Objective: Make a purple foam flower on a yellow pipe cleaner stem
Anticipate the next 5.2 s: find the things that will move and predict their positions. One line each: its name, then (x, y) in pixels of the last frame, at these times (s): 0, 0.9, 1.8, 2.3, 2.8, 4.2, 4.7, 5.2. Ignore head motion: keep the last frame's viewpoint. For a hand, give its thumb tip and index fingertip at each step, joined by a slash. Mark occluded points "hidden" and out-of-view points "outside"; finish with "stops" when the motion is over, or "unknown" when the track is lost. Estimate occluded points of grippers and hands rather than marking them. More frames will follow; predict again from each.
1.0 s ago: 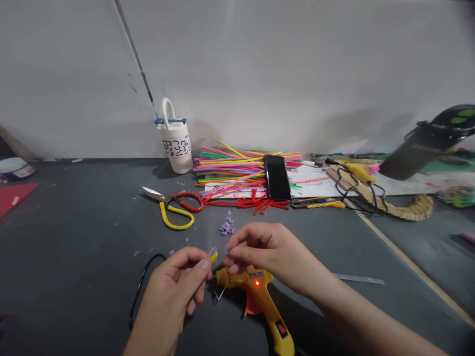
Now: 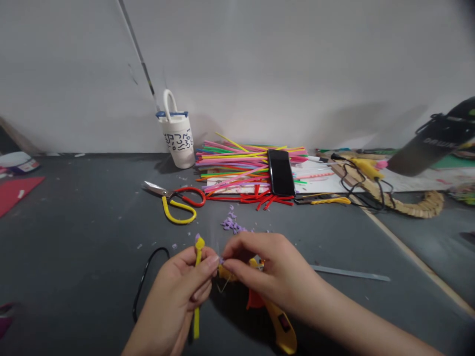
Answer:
yellow pipe cleaner stem with purple flower head: (200, 246) (220, 257) (220, 259) (218, 259) (222, 265) stops
left hand: (221, 254)/(217, 269) (216, 259)/(221, 288) (219, 265)/(229, 281) (216, 264)/(222, 281) (217, 272)/(229, 280) stops
right hand: (227, 264)/(227, 266) (230, 257)/(235, 266) (232, 254)/(237, 266) (237, 252)/(236, 258) (236, 270)/(236, 275) (233, 273)/(237, 273) (234, 270)/(237, 271) (239, 274)/(240, 268)

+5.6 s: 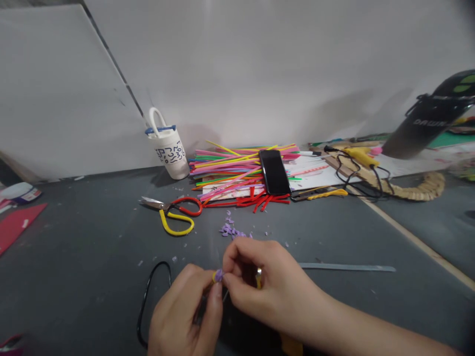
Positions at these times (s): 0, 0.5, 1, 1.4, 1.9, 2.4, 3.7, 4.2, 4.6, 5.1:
yellow pipe cleaner stem with purple flower head: (217, 276) (218, 275) (210, 261) (207, 259) (203, 255) (201, 259) (210, 263) (211, 263) (211, 263) (195, 253)
yellow hot glue gun: (259, 282) (259, 282) (259, 282) (248, 279) (255, 272) (293, 226) (305, 285) (306, 286) (305, 287) (270, 264)
left hand: (214, 284)/(228, 289) (214, 284)/(228, 288) (210, 273)/(224, 277) (206, 267)/(218, 260) (200, 259)/(211, 263) (202, 260)/(200, 266) (210, 263)/(210, 273) (212, 263)/(211, 275) (213, 262)/(212, 271) (197, 255)/(195, 264)
right hand: (231, 282)/(230, 283) (232, 283)/(231, 281) (240, 261)/(242, 268) (254, 289)/(269, 294) (261, 281)/(268, 285) (280, 259)/(278, 258) (269, 303)/(265, 291) (270, 301)/(258, 277) (270, 303)/(256, 279) (265, 284)/(256, 285)

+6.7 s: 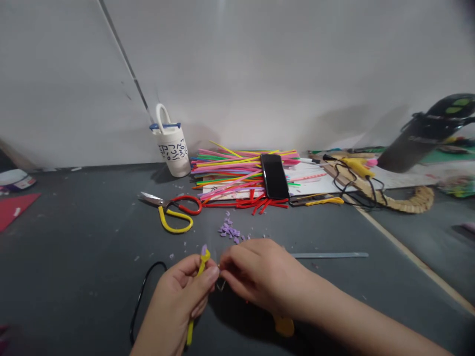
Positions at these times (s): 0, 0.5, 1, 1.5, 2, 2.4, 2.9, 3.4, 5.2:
yellow pipe cleaner stem with purple flower head: (204, 256) (207, 260) (214, 267) (216, 269) (216, 270) (215, 271) (215, 273) (217, 273) (218, 269)
left hand: (220, 266)/(219, 271) (214, 266)/(217, 284) (216, 270)/(215, 294) (212, 273)/(217, 295) (213, 273)/(217, 300) (217, 276)/(218, 298) (217, 278)/(217, 301) (216, 281)/(218, 304) (222, 277)/(226, 290)
right hand: (224, 270)/(223, 275) (227, 269)/(228, 277) (227, 266)/(230, 273) (226, 266)/(229, 274) (230, 267)/(230, 276) (230, 267)/(228, 273) (229, 272)/(227, 278) (231, 273)/(229, 281) (233, 273)/(235, 274)

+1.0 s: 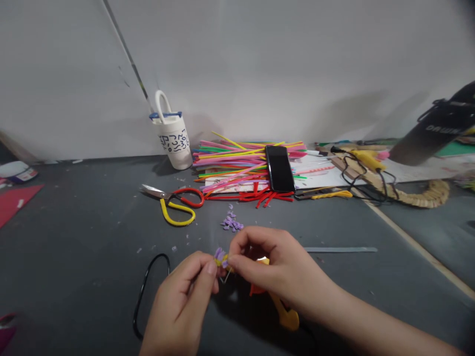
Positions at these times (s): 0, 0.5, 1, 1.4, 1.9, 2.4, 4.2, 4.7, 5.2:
yellow pipe cleaner stem with purple flower head: (218, 260) (219, 262) (220, 264) (219, 264) (219, 266) (221, 266) (222, 262) (223, 269) (221, 267)
left hand: (220, 263)/(219, 287) (216, 266)/(221, 288) (217, 266)/(222, 293) (220, 269)/(222, 291) (221, 271)/(221, 294) (220, 274)/(222, 297) (226, 270)/(231, 283) (221, 262)/(231, 285) (217, 265)/(222, 273)
right hand: (231, 260)/(234, 267) (231, 259)/(234, 268) (234, 260)/(235, 269) (235, 260)/(232, 267) (234, 265)/(231, 272) (236, 266)/(234, 274) (238, 266)/(241, 268) (231, 276)/(226, 272) (238, 267)/(223, 260)

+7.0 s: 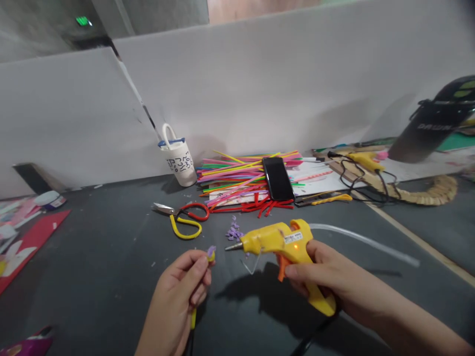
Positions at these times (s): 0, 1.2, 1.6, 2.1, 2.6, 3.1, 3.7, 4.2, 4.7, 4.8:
yellow pipe cleaner stem with purple flower head: (211, 256) (220, 263) (220, 263) (219, 262) (220, 264) (221, 268) (218, 267) (190, 244) (202, 248) (202, 248)
yellow hot glue gun: (289, 245) hidden hidden (304, 281) (301, 271) (297, 264) (296, 261) (264, 276) (258, 280) (258, 280)
left hand: (209, 255)/(210, 266) (219, 266)/(222, 282) (219, 267)/(223, 283) (216, 267)/(221, 282) (221, 265)/(223, 269) (223, 267)/(222, 272) (219, 268)/(221, 279) (192, 245)/(194, 250) (204, 250)/(207, 258) (203, 250)/(207, 257)

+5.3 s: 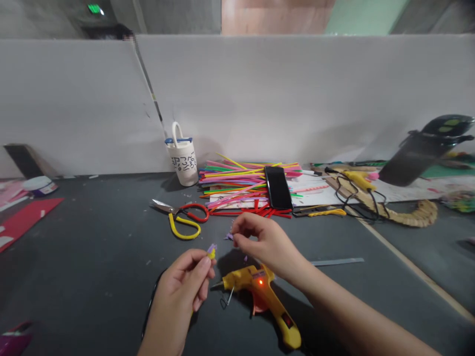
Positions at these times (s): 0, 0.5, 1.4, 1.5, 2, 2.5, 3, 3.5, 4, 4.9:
yellow pipe cleaner stem with purple flower head: (212, 254) (221, 262) (221, 264) (221, 264) (221, 264) (223, 264) (222, 262) (214, 256) (212, 253) (218, 262)
small purple foam petal: (230, 236) (228, 262) (225, 261) (225, 261) (224, 262) (226, 261) (225, 261) hidden hidden hidden
left hand: (211, 255)/(214, 264) (218, 264)/(219, 275) (217, 268)/(221, 282) (219, 268)/(222, 281) (218, 267)/(222, 278) (219, 270)/(224, 282) (220, 271)/(227, 278) (213, 262)/(215, 268) (210, 256)/(213, 265) (219, 261)/(220, 278)
right hand: (236, 238)/(231, 240) (230, 259)/(234, 262) (227, 257)/(232, 264) (228, 257)/(231, 265) (231, 257)/(231, 258) (229, 264)/(227, 265) (228, 263)/(226, 264) (240, 242)/(238, 241) (229, 240)/(230, 232) (232, 256)/(234, 258)

